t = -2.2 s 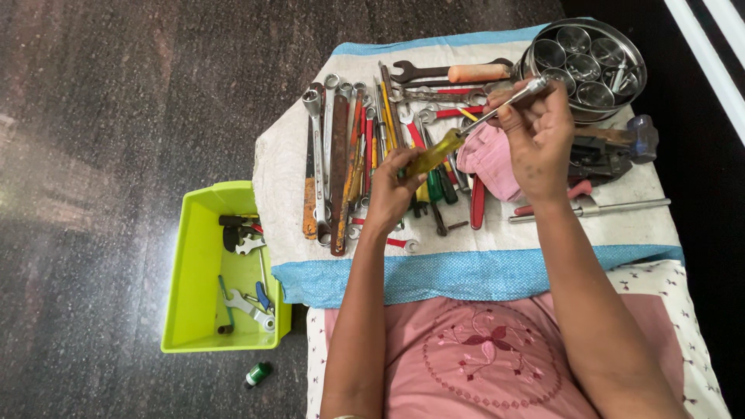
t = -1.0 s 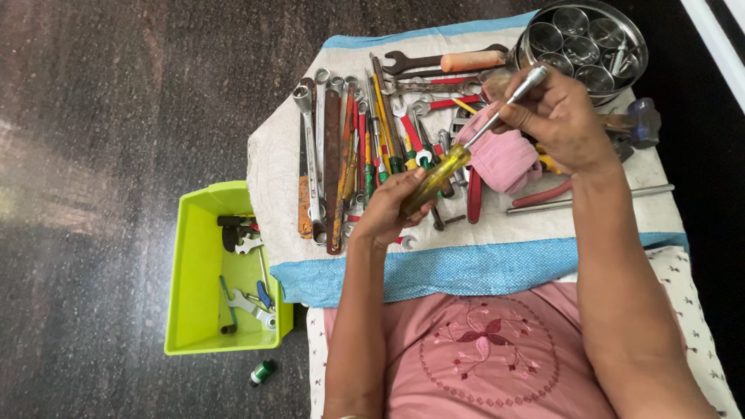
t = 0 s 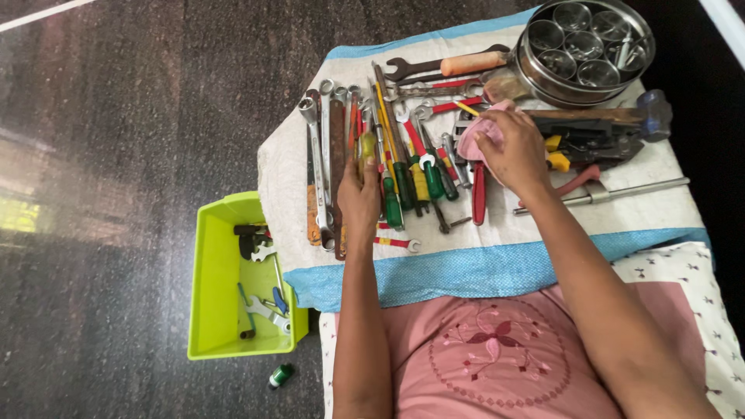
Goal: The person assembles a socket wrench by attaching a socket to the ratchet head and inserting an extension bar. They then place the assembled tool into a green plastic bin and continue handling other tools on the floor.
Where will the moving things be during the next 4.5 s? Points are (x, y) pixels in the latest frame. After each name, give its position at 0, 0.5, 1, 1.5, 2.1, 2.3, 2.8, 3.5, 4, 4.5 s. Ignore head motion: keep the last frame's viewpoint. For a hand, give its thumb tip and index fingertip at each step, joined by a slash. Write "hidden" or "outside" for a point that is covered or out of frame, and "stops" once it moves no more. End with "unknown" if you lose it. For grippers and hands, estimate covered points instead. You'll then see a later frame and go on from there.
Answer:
yellow-handled socket driver: (368, 133) (373, 133) (373, 133) (373, 133) (373, 133) (373, 133) (357, 119) (451, 149) (452, 153) (449, 179)
thin steel extension bar: (278, 274) (278, 274) (278, 274) (278, 274) (245, 213) (380, 159) (503, 120) (577, 102) stops
left hand: (371, 157)/(368, 160) (278, 179)/(270, 177) (290, 279)/(276, 281) (287, 269)/(288, 268) (243, 232)/(251, 232) (373, 180)/(379, 181) (374, 129)/(364, 133) (443, 165)/(449, 144) (447, 169)/(453, 147) (441, 189)/(445, 175)
right hand: (476, 135)/(483, 115) (467, 152)/(472, 148) (495, 157)/(492, 154) (484, 155)/(483, 153) (479, 145)/(481, 138) (433, 156)/(423, 146) (506, 117)/(500, 112) (577, 105)/(567, 97) (580, 105)/(571, 100) (562, 110)/(558, 107)

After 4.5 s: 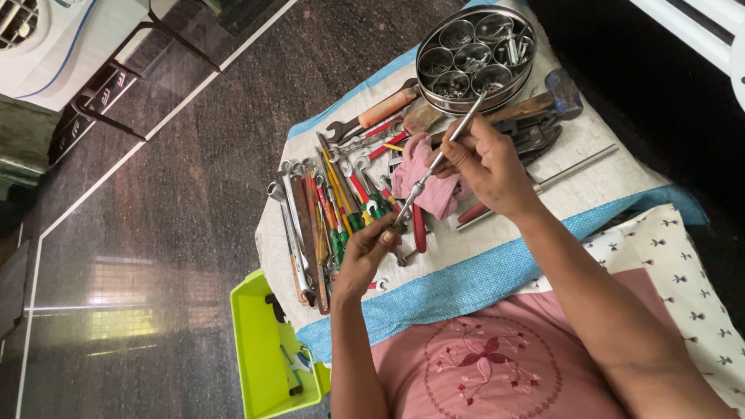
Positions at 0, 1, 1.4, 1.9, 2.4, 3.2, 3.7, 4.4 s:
yellow-handled socket driver: (396, 222) (401, 218) (389, 219) (392, 251) (383, 220) (404, 220) (407, 228) (410, 231)
thin steel extension bar: (458, 133) (437, 151) (441, 152) (417, 171) (446, 160) (446, 162) (444, 158) (434, 162)
left hand: (392, 234)/(397, 217) (405, 217)/(400, 205) (388, 212)/(401, 225) (396, 214)/(412, 221) (393, 214)/(402, 216) (410, 218)/(415, 217) (416, 223)/(424, 224) (417, 227)/(425, 232)
right hand: (446, 146)/(446, 141) (425, 169)/(425, 161) (436, 158)/(428, 157) (399, 198)/(396, 197) (431, 163)/(416, 184) (450, 148)/(439, 148) (444, 152)/(434, 149) (426, 162)/(417, 160)

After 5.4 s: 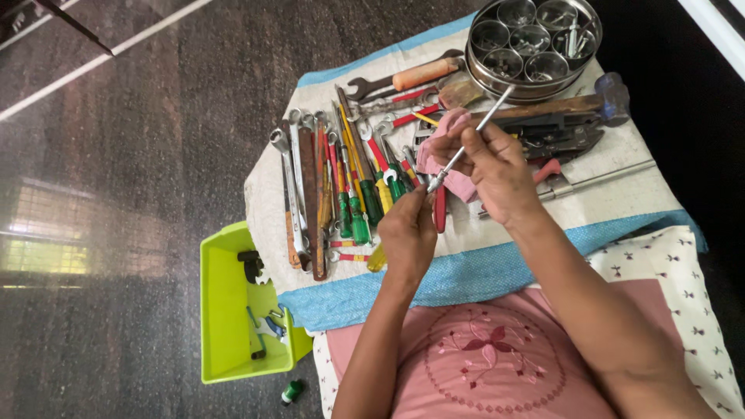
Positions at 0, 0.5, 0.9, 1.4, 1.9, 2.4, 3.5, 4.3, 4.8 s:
thin steel extension bar: (478, 129) (500, 136) (498, 134) (494, 134) (481, 134) (478, 136) stops
left hand: (428, 197)/(427, 185) (436, 197)/(431, 182) (442, 199)/(431, 184) (438, 196)/(428, 184) (448, 201)/(416, 175) (437, 193)/(421, 181) (430, 188)/(424, 184) (438, 206)/(420, 188) (431, 190)/(429, 186)
right hand: (472, 132)/(454, 135) (476, 161)/(470, 155) (474, 160)/(472, 152) (470, 161)/(468, 153) (457, 161)/(457, 156) (457, 161)/(457, 155) (454, 164)/(454, 159) stops

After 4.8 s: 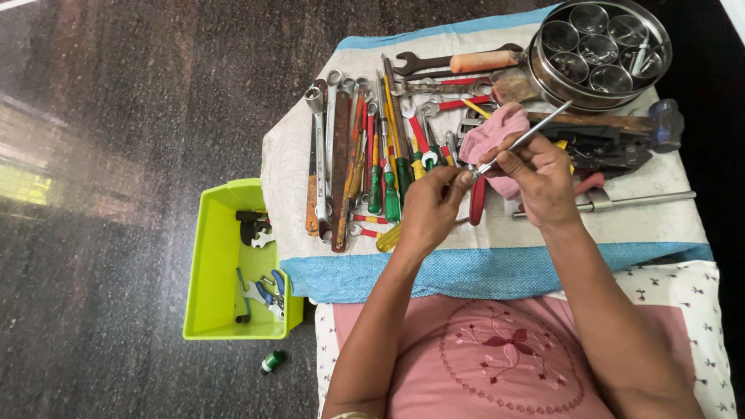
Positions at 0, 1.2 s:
yellow-handled socket driver: (427, 211) (463, 194)
left hand: (475, 173)/(469, 170) (479, 186)/(480, 189)

